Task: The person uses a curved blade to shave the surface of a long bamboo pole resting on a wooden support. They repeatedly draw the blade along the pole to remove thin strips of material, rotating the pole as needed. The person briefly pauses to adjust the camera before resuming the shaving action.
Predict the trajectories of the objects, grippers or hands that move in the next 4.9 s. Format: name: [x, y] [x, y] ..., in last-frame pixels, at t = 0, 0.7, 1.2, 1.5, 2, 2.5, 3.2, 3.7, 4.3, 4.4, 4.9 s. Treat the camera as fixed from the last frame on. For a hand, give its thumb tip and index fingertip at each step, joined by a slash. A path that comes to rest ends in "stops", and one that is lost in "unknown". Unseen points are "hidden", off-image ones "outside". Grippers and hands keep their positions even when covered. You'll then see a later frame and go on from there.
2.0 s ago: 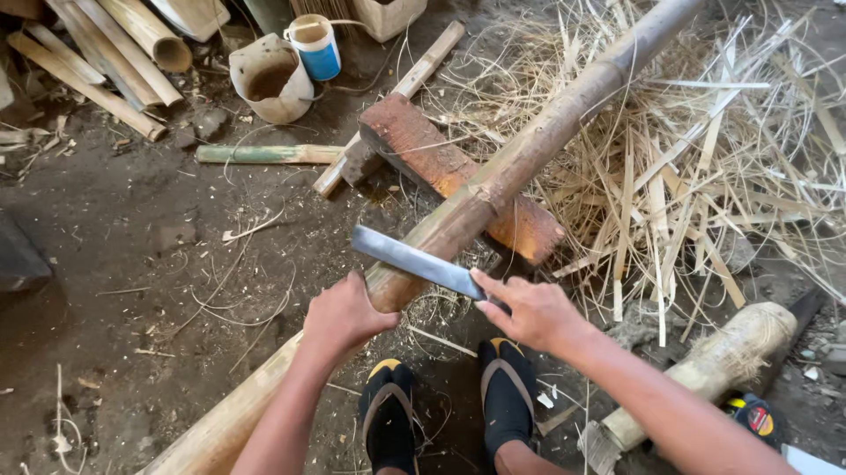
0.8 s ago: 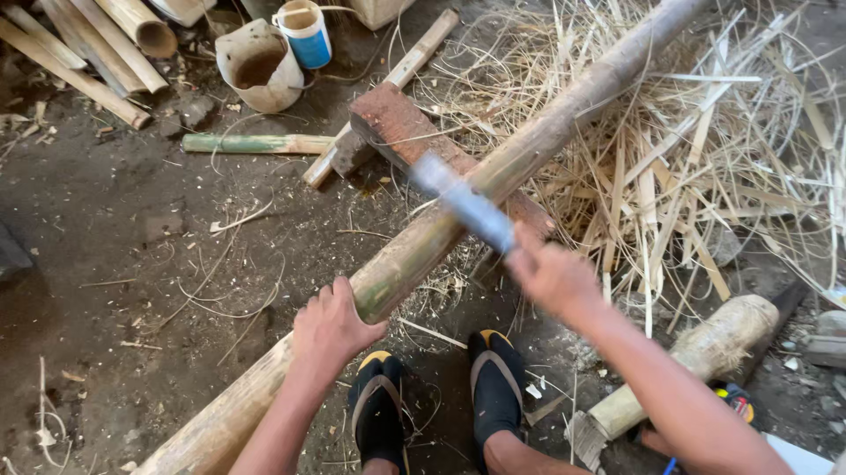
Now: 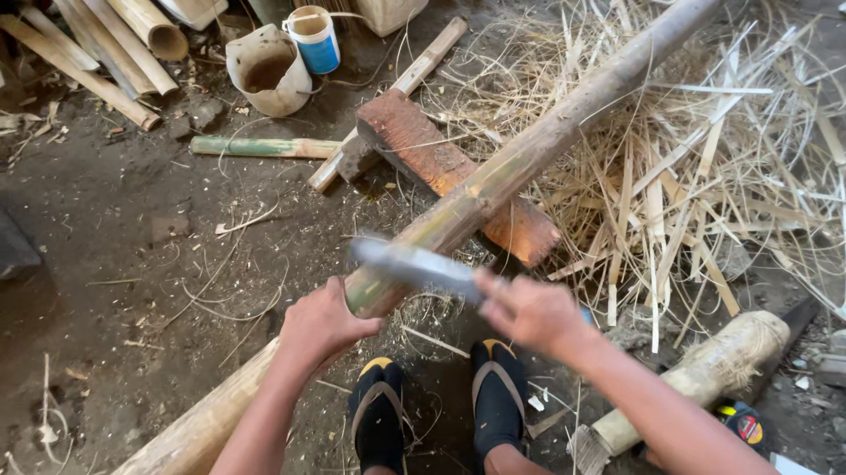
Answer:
long bamboo pole: [494, 185] [507, 178] [504, 178] [502, 176] [496, 173] [498, 167] [501, 155] [508, 166] [496, 174] [497, 172] [506, 163]
steel blade with black and blue handle: [434, 270] [423, 293] [510, 199] [414, 289] [466, 220] [471, 207] [509, 199] [474, 209] [410, 285] [463, 215] [499, 181]
left hand: [377, 329]/[339, 305] [373, 340]/[335, 288] [378, 333]/[340, 297] [373, 332]/[336, 298] [368, 324]/[331, 297] [362, 318]/[330, 287] [358, 310]/[316, 259] [364, 331]/[331, 295] [362, 324]/[327, 291] [363, 316]/[327, 288] [366, 316]/[328, 288]
right hand: [492, 303]/[482, 272] [491, 310]/[485, 271] [529, 248]/[541, 223] [487, 300]/[480, 264] [501, 266]/[520, 264] [496, 263]/[502, 229] [532, 252]/[541, 227] [500, 268]/[505, 240] [479, 300]/[470, 267] [484, 271]/[485, 239] [513, 237]/[522, 210]

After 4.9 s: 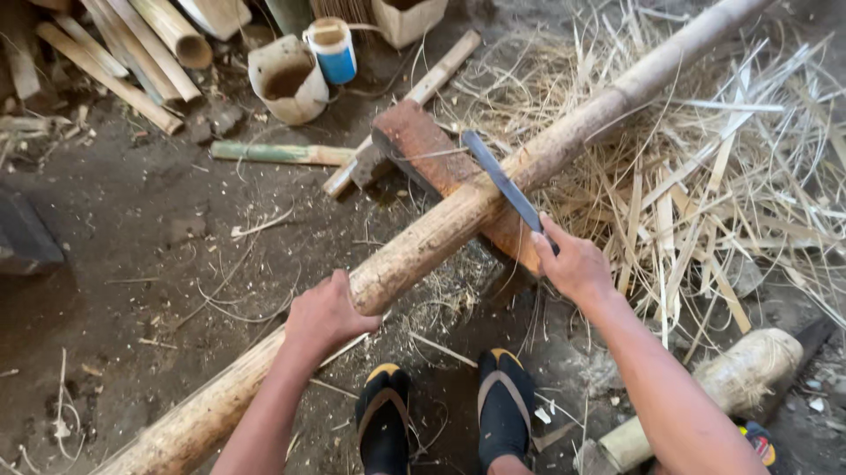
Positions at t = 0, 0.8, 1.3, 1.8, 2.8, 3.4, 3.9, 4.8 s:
steel blade with black and blue handle: [510, 191] [513, 185] [559, 182] [489, 213] [427, 266] [479, 209] [517, 176] [513, 183]
left hand: [376, 321]/[340, 292] [376, 319]/[345, 296] [370, 303]/[341, 269] [381, 323]/[349, 293] [379, 314]/[344, 292] [379, 311]/[348, 287] [379, 310]/[350, 284] [375, 300]/[360, 282]
right hand: [524, 247]/[533, 220] [523, 239]/[533, 214] [564, 226]/[578, 208] [514, 267]/[523, 241] [487, 294]/[484, 263] [493, 268]/[495, 240] [521, 224]/[531, 201] [542, 227]/[551, 202]

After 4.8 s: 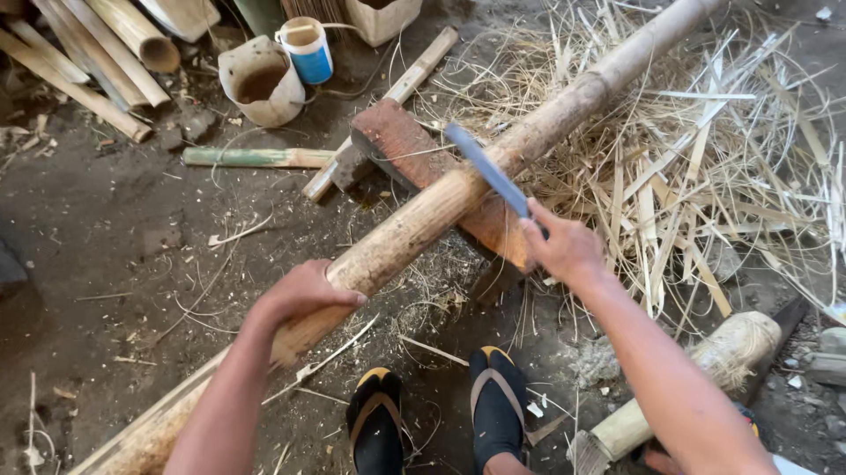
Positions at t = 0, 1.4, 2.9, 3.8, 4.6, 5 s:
long bamboo pole: [502, 160] [500, 179] [493, 173] [451, 203] [460, 234] [484, 318]
steel blade with black and blue handle: [496, 179] [472, 211] [446, 224] [305, 243] [277, 219] [220, 235]
left hand: [362, 304]/[346, 287] [366, 317]/[330, 286] [363, 307]/[343, 280] [321, 276]/[302, 273] [297, 293]/[282, 287] [255, 262]/[215, 262]
right hand: [526, 223]/[534, 198] [500, 257]/[502, 233] [484, 264]/[486, 231] [329, 272]/[331, 245] [305, 275]/[302, 217] [241, 279]/[245, 238]

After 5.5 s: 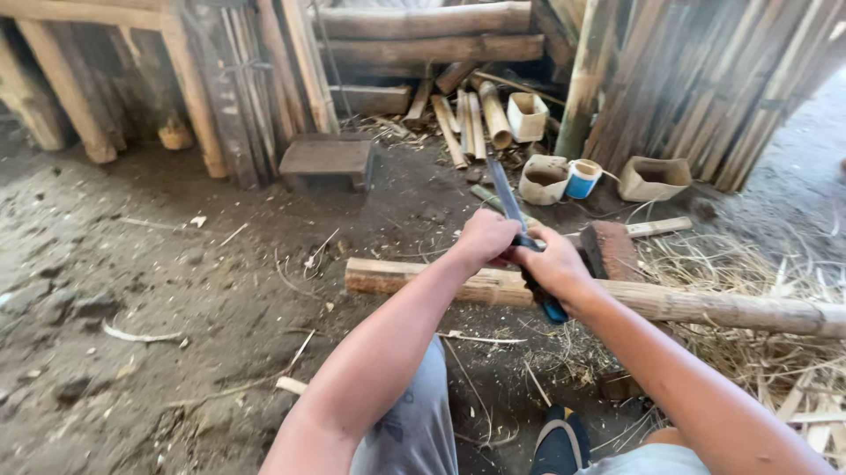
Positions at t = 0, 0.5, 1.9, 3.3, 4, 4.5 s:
steel blade with black and blue handle: [513, 218] [524, 228] [486, 216] [456, 217] [453, 218] [478, 231]
left hand: [519, 225]/[517, 238] [525, 238]/[522, 250] [488, 226]/[487, 236] [454, 223]/[455, 236] [452, 224]/[454, 236] [471, 230]/[468, 234]
right hand: [508, 255]/[518, 246] [518, 261]/[527, 248] [491, 251]/[498, 237] [460, 248]/[466, 236] [458, 248]/[464, 237] [479, 242]/[480, 242]

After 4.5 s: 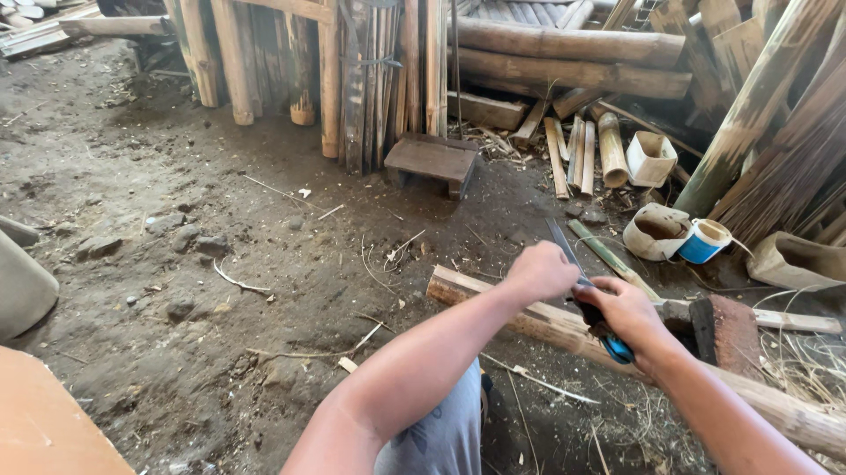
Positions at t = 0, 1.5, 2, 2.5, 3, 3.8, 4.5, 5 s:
steel blade with black and blue handle: [579, 274] [610, 288] [610, 288] [610, 288] [610, 288] hidden hidden hidden
left hand: [574, 273]/[569, 276] [665, 273]/[668, 291] outside outside unknown
right hand: [579, 287]/[578, 287] [660, 282]/[651, 285] outside unknown

